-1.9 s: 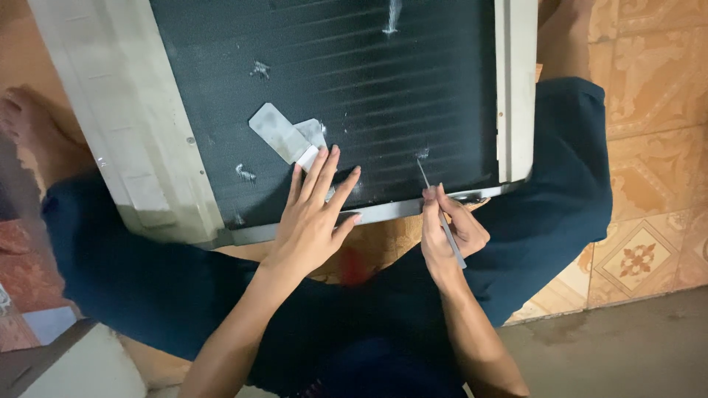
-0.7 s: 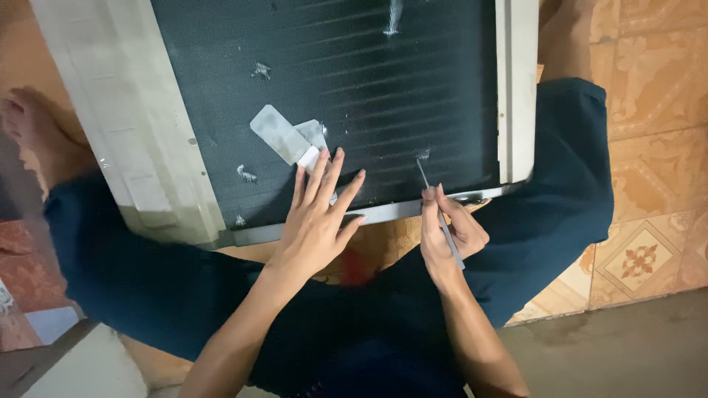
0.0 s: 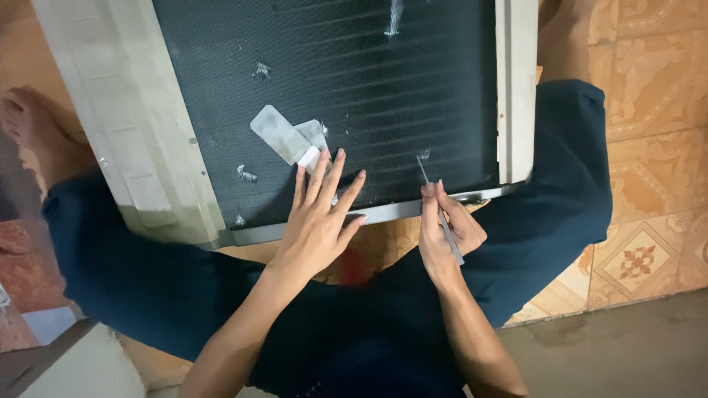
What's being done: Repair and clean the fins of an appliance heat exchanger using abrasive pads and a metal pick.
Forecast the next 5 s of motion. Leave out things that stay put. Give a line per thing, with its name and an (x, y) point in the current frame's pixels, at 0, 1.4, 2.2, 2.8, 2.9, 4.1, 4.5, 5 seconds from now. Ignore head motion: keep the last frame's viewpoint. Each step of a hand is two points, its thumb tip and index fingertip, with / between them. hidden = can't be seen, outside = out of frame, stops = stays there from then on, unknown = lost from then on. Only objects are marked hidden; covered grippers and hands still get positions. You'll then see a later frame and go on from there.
thin metal tweezers: (440, 210) (439, 211) (375, 96) stops
metal scraper blade with white and blue label: (288, 139) (288, 139) (288, 139) (288, 139) (298, 156) (243, 211) (237, 184) (272, 210)
plain gray metal scraper blade: (319, 153) (319, 153) (319, 153) (319, 153) (319, 153) (311, 110) (305, 35) outside
left hand: (362, 216)/(367, 174) (364, 216)/(368, 174) (348, 200)/(328, 152) (330, 192)/(329, 170) (309, 174)/(313, 155) (173, 258)/(179, 204) (168, 236)/(182, 192) (249, 263)/(235, 224)
right hand: (432, 188)/(435, 184) (429, 188)/(435, 186) (389, 144)/(410, 97) (395, 190)/(402, 171) (399, 214)/(403, 197) (334, 150)/(309, 127) (323, 25)/(335, 51) outside

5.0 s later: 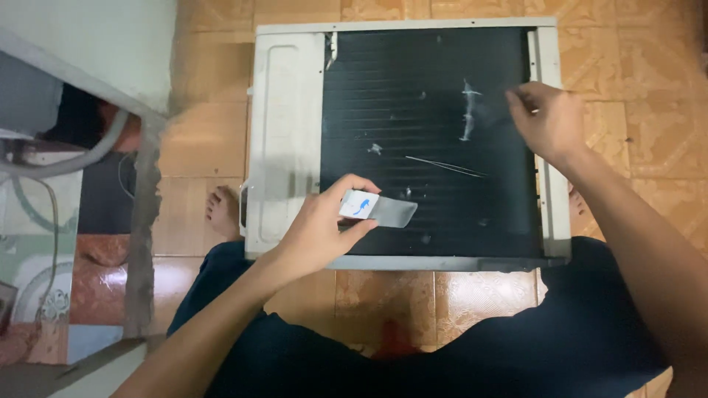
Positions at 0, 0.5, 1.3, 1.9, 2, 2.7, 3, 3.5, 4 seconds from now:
metal scraper blade with white and blue label: (378, 208) (426, 223) (434, 243) (450, 208) (452, 208) (455, 212) stops
plain gray metal scraper blade: (500, 111) (478, 108) (540, 171) (545, 163) (537, 168) (536, 171) (538, 183) (520, 190) (518, 191)
left hand: (370, 226)/(374, 194) (423, 236)/(422, 221) (461, 242)/(455, 228) (477, 223)/(477, 202) stops
right hand: (513, 97)/(516, 95) (481, 123)/(491, 121) (544, 167)/(546, 179) (542, 166)/(550, 174) (537, 172)/(547, 178) (520, 178)/(520, 178) (513, 184)/(514, 178) (506, 200)/(498, 186) (507, 202)/(496, 188)

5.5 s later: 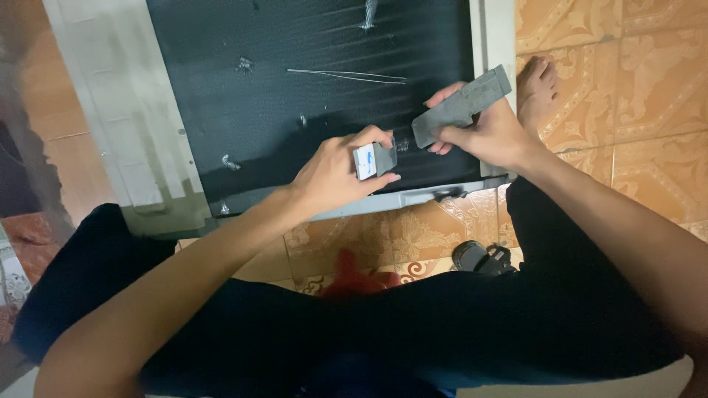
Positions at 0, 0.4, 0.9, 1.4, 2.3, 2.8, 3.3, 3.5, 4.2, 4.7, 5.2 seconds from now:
metal scraper blade with white and blue label: (375, 159) (377, 158) (381, 156) (387, 156) (391, 154) (386, 152) (377, 157) stops
plain gray metal scraper blade: (460, 107) (457, 111) (443, 133) (434, 143) (437, 141) (462, 100) (465, 101) (463, 103) (432, 135) (427, 138) (433, 134)
right hand: (440, 133)/(429, 104) (435, 140)/(424, 106) (417, 149)/(416, 127) (409, 150)/(410, 131) (409, 152)/(404, 135) (441, 111)/(442, 94) (443, 111)/(444, 91) (442, 112)/(443, 91) (410, 149)/(407, 127) stops

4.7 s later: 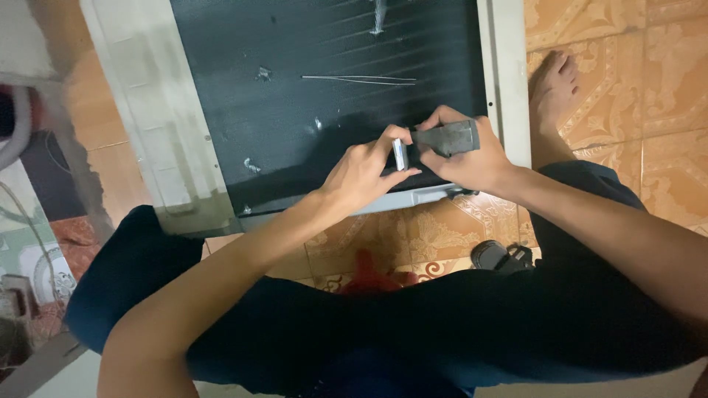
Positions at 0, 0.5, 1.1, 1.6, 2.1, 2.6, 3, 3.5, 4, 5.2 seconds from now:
plain gray metal scraper blade: (446, 139) (452, 135) (450, 138) (446, 141) (468, 126) (482, 110) (487, 106) (485, 106) (482, 107) (450, 138)
left hand: (408, 171)/(403, 139) (409, 172)/(404, 142) (409, 170)/(405, 142) (410, 171)/(404, 143) (413, 174)/(402, 144) (408, 173)/(400, 142) (407, 176)/(393, 142) (406, 176)/(394, 143) (419, 157)/(404, 147) (396, 150)/(405, 135)
right hand: (426, 152)/(424, 132) (425, 146)/(424, 131) (431, 151)/(426, 135) (427, 152)/(422, 135) (448, 138)/(442, 119) (456, 116)/(459, 100) (460, 113)/(463, 96) (458, 113)/(461, 98) (458, 116)/(459, 98) (433, 149)/(423, 133)

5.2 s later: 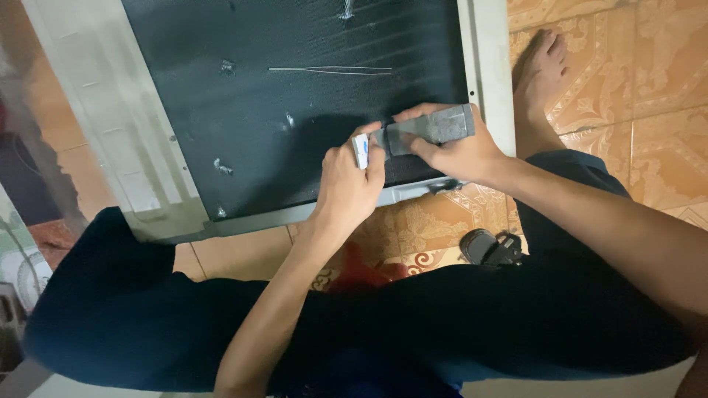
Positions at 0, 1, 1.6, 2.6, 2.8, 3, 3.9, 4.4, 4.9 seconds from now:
metal scraper blade with white and blue label: (368, 147) (371, 150) (374, 147) (376, 161) (383, 172) (383, 179) (362, 147) stops
plain gray metal scraper blade: (430, 129) (428, 132) (431, 130) (464, 85) (463, 86) (466, 84) (461, 87) stops
left hand: (372, 144)/(383, 128) (376, 143)/(387, 126) (380, 141)/(391, 122) (383, 160)/(385, 141) (388, 168)/(386, 146) (388, 173)/(394, 156) (364, 143)/(379, 118) stops
right hand: (412, 142)/(401, 125) (414, 143)/(398, 130) (405, 139)/(394, 124) (438, 97)/(427, 75) (437, 97)/(428, 75) (436, 91)/(426, 76) (433, 91)/(426, 78) (432, 93)/(424, 77) (428, 96)/(422, 80)

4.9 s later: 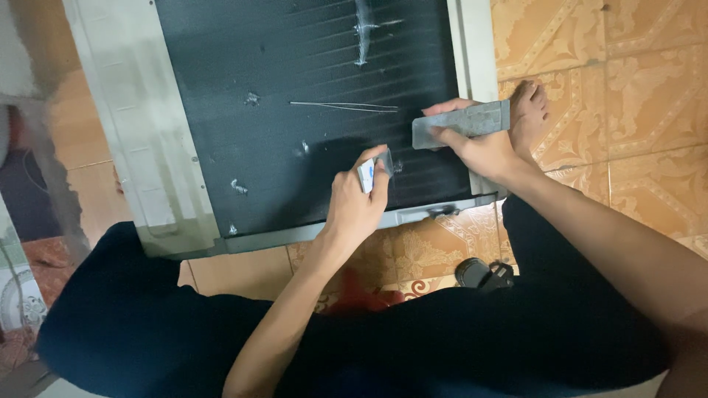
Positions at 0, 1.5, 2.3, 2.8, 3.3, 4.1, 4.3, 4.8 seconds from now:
plain gray metal scraper blade: (460, 124) (416, 155) (410, 172) (417, 171) (460, 126) (449, 134) (445, 145) (443, 147)
right hand: (432, 129)/(428, 115) (407, 160)/(394, 146) (399, 181)/(388, 166) (410, 179)/(394, 166) (443, 134)/(429, 116) (432, 139)/(422, 124) (425, 155)/(416, 141) (424, 157)/(414, 142)

